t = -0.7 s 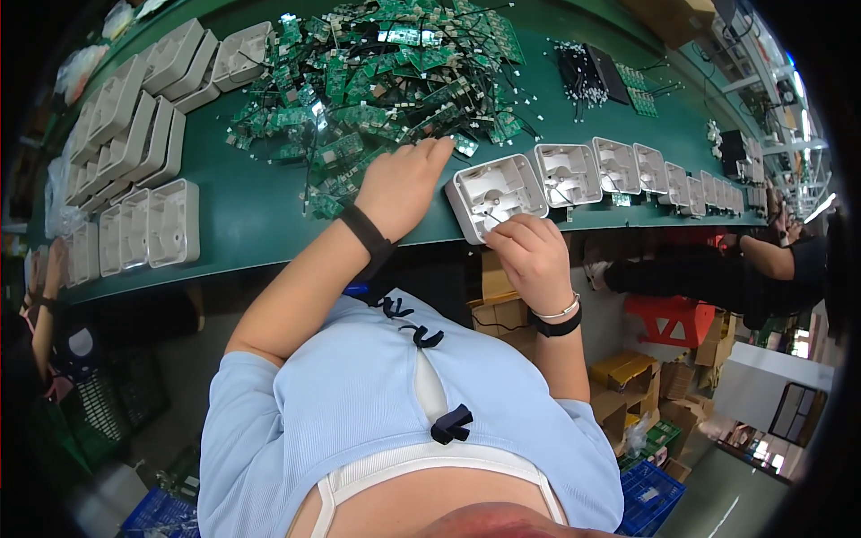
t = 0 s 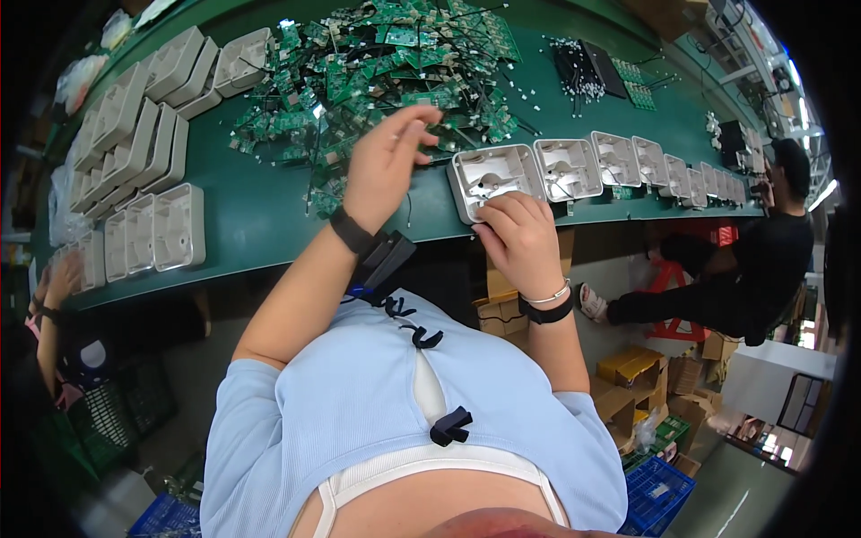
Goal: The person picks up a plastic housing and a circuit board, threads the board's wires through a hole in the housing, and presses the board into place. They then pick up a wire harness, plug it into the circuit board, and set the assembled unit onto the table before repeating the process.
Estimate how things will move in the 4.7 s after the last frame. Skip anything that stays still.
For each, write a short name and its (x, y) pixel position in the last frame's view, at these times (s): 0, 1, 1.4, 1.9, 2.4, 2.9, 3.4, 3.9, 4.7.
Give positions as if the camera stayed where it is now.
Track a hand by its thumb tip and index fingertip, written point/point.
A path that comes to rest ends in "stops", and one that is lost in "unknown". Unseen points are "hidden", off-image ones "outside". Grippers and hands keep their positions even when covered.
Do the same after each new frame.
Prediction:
white plastic housing: (178, 226) (178, 226) (178, 226) (178, 226) (178, 226) (191, 219) (230, 222) stops
green circuit board with black wire: (455, 134) (349, 203) (326, 186) (261, 166) (231, 221) (273, 259) (278, 254) (267, 264) hidden
left hand: (423, 127)/(430, 111) (342, 223)/(340, 205) (316, 196)/(311, 176) (241, 179)/(235, 167) (214, 237)/(207, 216) (218, 258)/(208, 247) (248, 268)/(190, 224) (248, 267)/(193, 212) (247, 275)/(194, 219)
right hand: (484, 227)/(482, 215) (516, 122)/(517, 122) (521, 80)/(513, 83) (449, 143)/(449, 109) (285, 178)/(256, 162) (281, 196)/(277, 187) (272, 226)/(264, 217) (260, 231)/(251, 227) (247, 256)/(238, 249)

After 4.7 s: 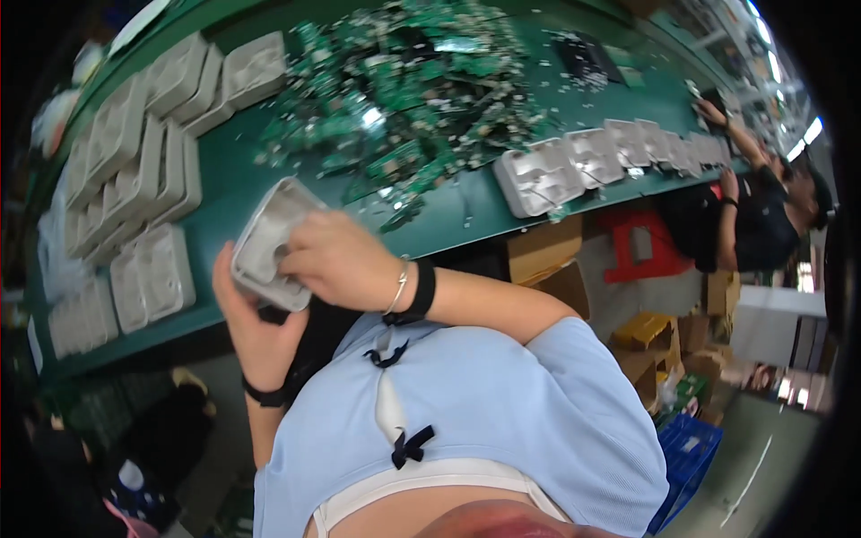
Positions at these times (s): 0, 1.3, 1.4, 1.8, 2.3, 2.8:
white plastic housing: (280, 242) (278, 236) (273, 239) (273, 257) (405, 253) (480, 269)
left hand: (303, 298)/(233, 244) (296, 292)/(226, 237) (293, 294)/(225, 238) (293, 311)/(219, 254) (394, 323)/(331, 221) (419, 218)/(451, 199)
right hand: (301, 278)/(291, 271) (311, 278)/(303, 256) (307, 279)/(295, 258) (311, 307)/(304, 293) (421, 310)/(424, 300) (479, 312)/(482, 305)

